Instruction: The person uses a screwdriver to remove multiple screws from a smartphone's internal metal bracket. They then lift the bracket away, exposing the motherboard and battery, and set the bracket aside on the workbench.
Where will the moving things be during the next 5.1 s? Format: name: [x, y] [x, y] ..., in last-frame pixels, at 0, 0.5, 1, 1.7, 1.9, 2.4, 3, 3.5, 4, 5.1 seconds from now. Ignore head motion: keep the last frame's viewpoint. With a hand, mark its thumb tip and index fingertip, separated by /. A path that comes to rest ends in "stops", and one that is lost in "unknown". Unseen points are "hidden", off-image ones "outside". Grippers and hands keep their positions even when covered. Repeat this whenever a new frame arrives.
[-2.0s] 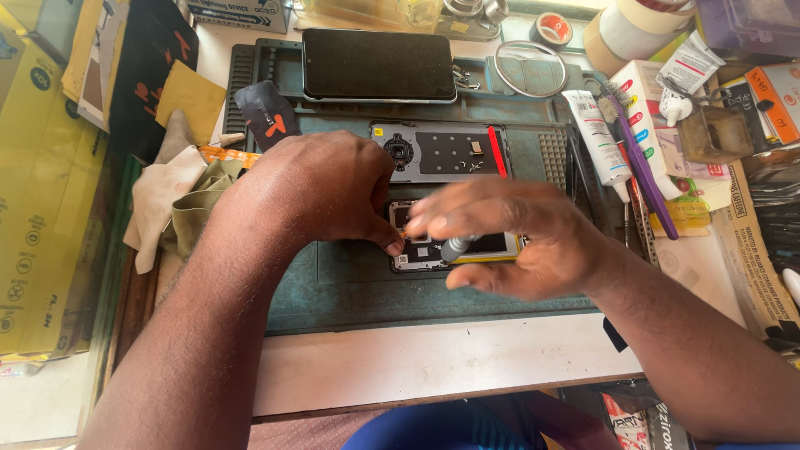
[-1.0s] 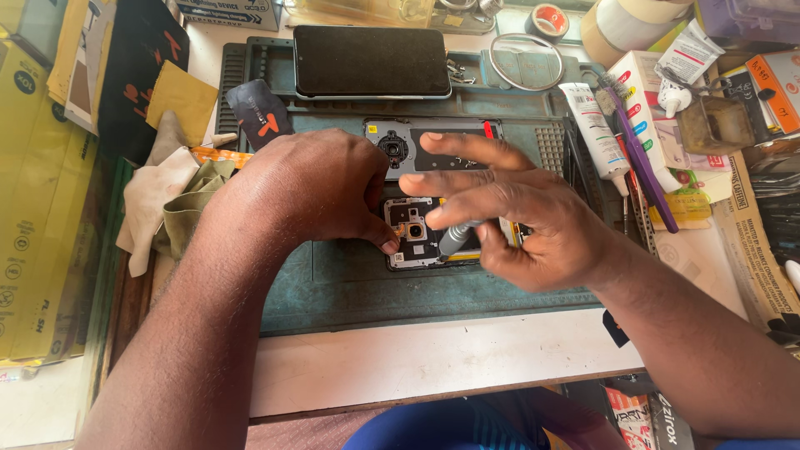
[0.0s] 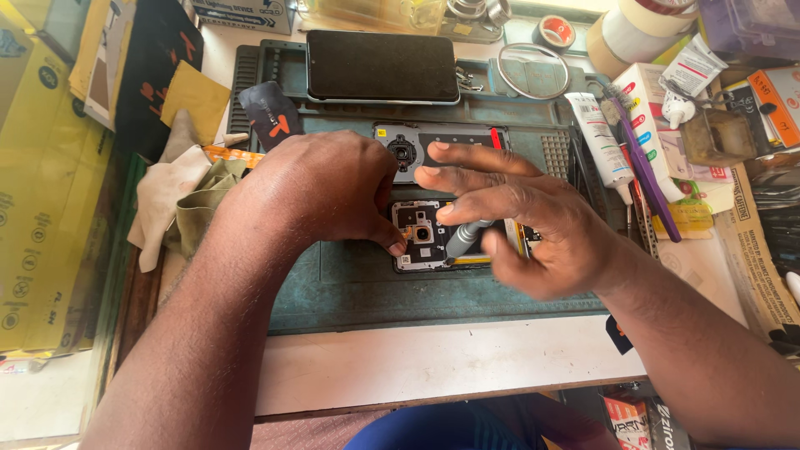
grey precision screwdriver: [465, 236] [464, 239] [472, 222] [490, 160] [483, 160] [471, 164] [454, 160] [462, 152] [468, 148] [475, 150]
left hand: [392, 250]/[370, 213] [399, 257]/[369, 211] [401, 256]/[368, 209] [398, 251]/[374, 206] [398, 258]/[379, 198] [398, 258]/[382, 198] [397, 251]/[382, 199] [402, 254]/[382, 195] [403, 254]/[384, 195] [385, 233]/[372, 192]
right hand: [480, 235]/[449, 221] [479, 247]/[456, 224] [476, 242]/[454, 186] [485, 181]/[489, 111] [480, 178]/[483, 110] [466, 184]/[459, 115] [445, 187]/[440, 114] [462, 165]/[450, 106] [451, 175]/[451, 97] [463, 173]/[461, 102]

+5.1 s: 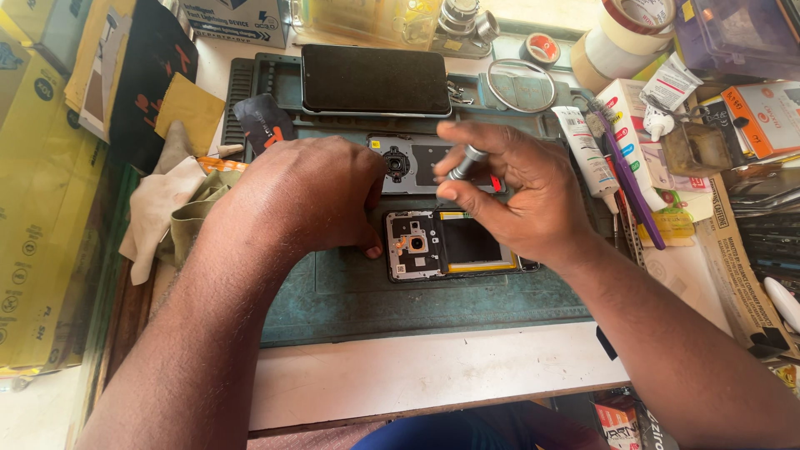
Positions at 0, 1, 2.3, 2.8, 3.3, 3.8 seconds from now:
grey precision screwdriver: [460, 171] [455, 171] [458, 172] [473, 161] [460, 177] [454, 184]
right hand: [449, 193]/[445, 125] [449, 200]/[450, 125] [456, 196]/[455, 121] [465, 186]/[475, 100] [451, 204]/[453, 121] [445, 208]/[443, 135]

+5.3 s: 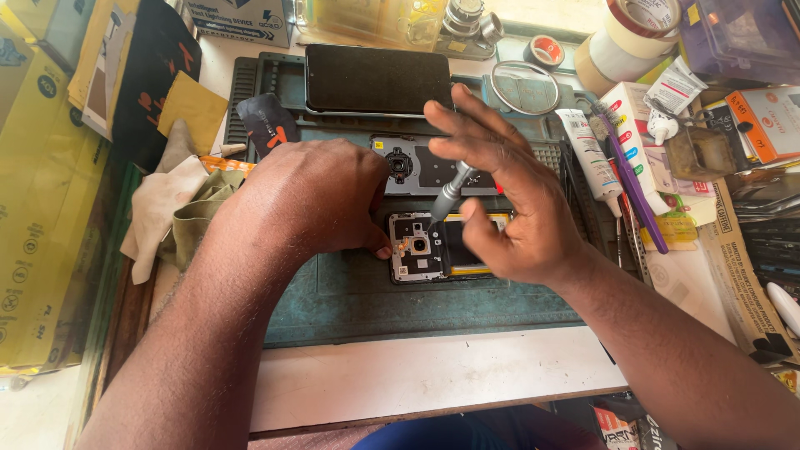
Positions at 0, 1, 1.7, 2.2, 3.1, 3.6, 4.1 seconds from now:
grey precision screwdriver: [451, 190] [451, 190] [448, 188] [450, 187] [450, 190] [451, 192] [465, 182]
right hand: [457, 203]/[433, 149] [472, 202]/[432, 146] [458, 199]/[430, 145] [467, 196]/[434, 142] [460, 200]/[433, 143] [452, 212]/[438, 146] [464, 208]/[469, 110]

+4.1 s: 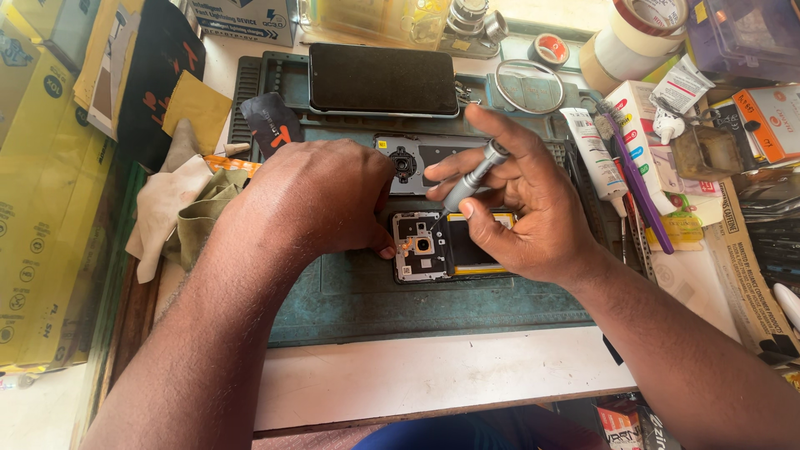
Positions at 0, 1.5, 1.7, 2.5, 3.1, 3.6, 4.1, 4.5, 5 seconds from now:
grey precision screwdriver: [470, 183] [521, 112] [521, 205] [472, 178] [465, 175] [471, 178] [481, 222] [482, 220] [475, 218]
left hand: [383, 253]/[364, 209] [462, 266]/[451, 222] [441, 242]/[433, 204] [424, 226]/[434, 205] [416, 220]/[424, 210] [423, 233]/[447, 214] [418, 231]/[440, 216] [419, 228]/[441, 214] [418, 225]/[432, 217]
right hand: [468, 208]/[474, 110] [505, 140]/[501, 145] [502, 254]/[480, 211] [476, 200]/[459, 211] [464, 192]/[454, 220] [468, 197]/[467, 222] [464, 268]/[454, 227] [463, 265]/[454, 228] [452, 247]/[458, 227]

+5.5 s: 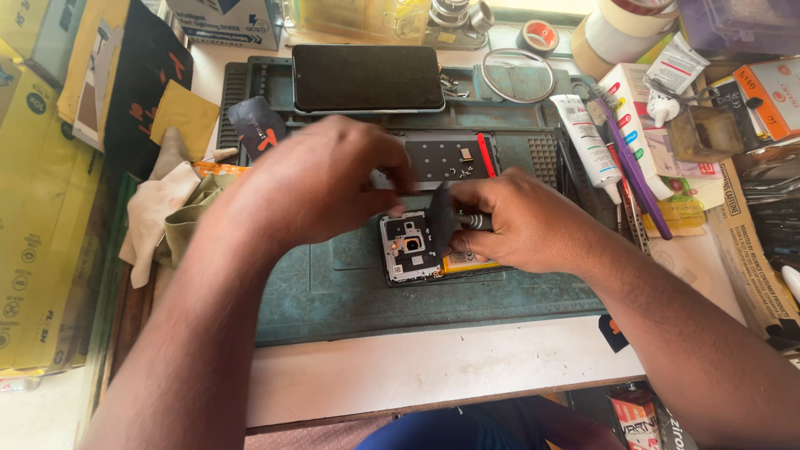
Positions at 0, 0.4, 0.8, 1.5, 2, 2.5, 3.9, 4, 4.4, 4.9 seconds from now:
grey precision screwdriver: [472, 221] [475, 222] [475, 223] [476, 140] [456, 161] [439, 163] [438, 158] [443, 161] [440, 162] [448, 163]
metal bracket with black flap: [411, 246] [413, 247] [413, 246] [425, 240] [430, 238] [430, 236] [429, 237] [428, 239] stops
opened smartphone with yellow-edged battery: [456, 255] [459, 252] [456, 252] [446, 234] stops
left hand: [394, 209]/[397, 193] [387, 298]/[361, 211] [393, 299]/[371, 224] [405, 292]/[385, 215] [410, 292]/[393, 208] [405, 290]/[390, 217] [401, 285]/[385, 228] [401, 287]/[388, 225] [395, 289]/[388, 224] [396, 292]/[387, 217]
right hand: [446, 246]/[442, 222] [452, 245]/[446, 205] [454, 246]/[446, 207] [469, 159]/[474, 128] [448, 184]/[451, 152] [441, 187]/[438, 122] [436, 182]/[433, 107] [436, 183]/[436, 115] [440, 184]/[434, 114] [454, 185]/[459, 100]

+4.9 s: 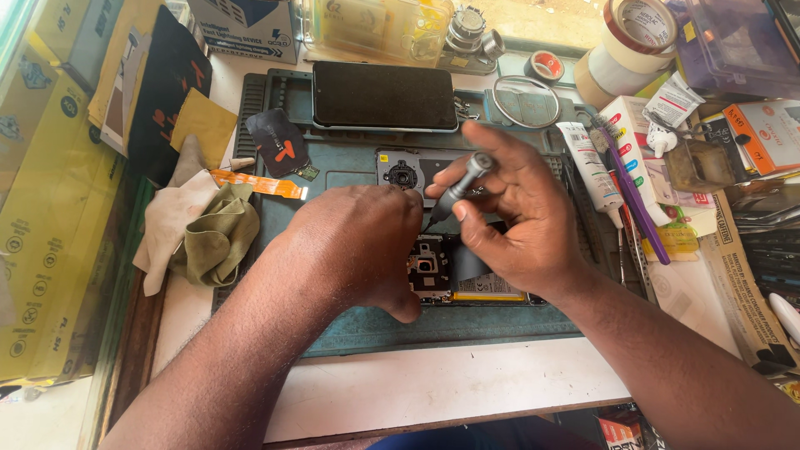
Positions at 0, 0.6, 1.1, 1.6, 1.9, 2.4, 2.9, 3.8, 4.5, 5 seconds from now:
grey precision screwdriver: [458, 190] [486, 239] [482, 237] [478, 252] [480, 258] [490, 234] [495, 226] [485, 228] [474, 235] [475, 234]
left hand: [398, 319]/[390, 240] [399, 315]/[391, 237] [398, 318]/[385, 239] [401, 322]/[399, 231] [400, 314]/[396, 233] [410, 302]/[388, 245] [404, 314]/[404, 231] [388, 281]/[403, 235] [381, 262]/[399, 238] [382, 274]/[404, 234]
right hand: [462, 212]/[473, 129] [452, 323]/[442, 225] [444, 313]/[441, 235] [437, 320]/[442, 240] [446, 327]/[445, 232] [452, 305]/[437, 240] [458, 295]/[449, 254] [455, 301]/[452, 260] [437, 306]/[446, 263] [440, 308]/[451, 264]

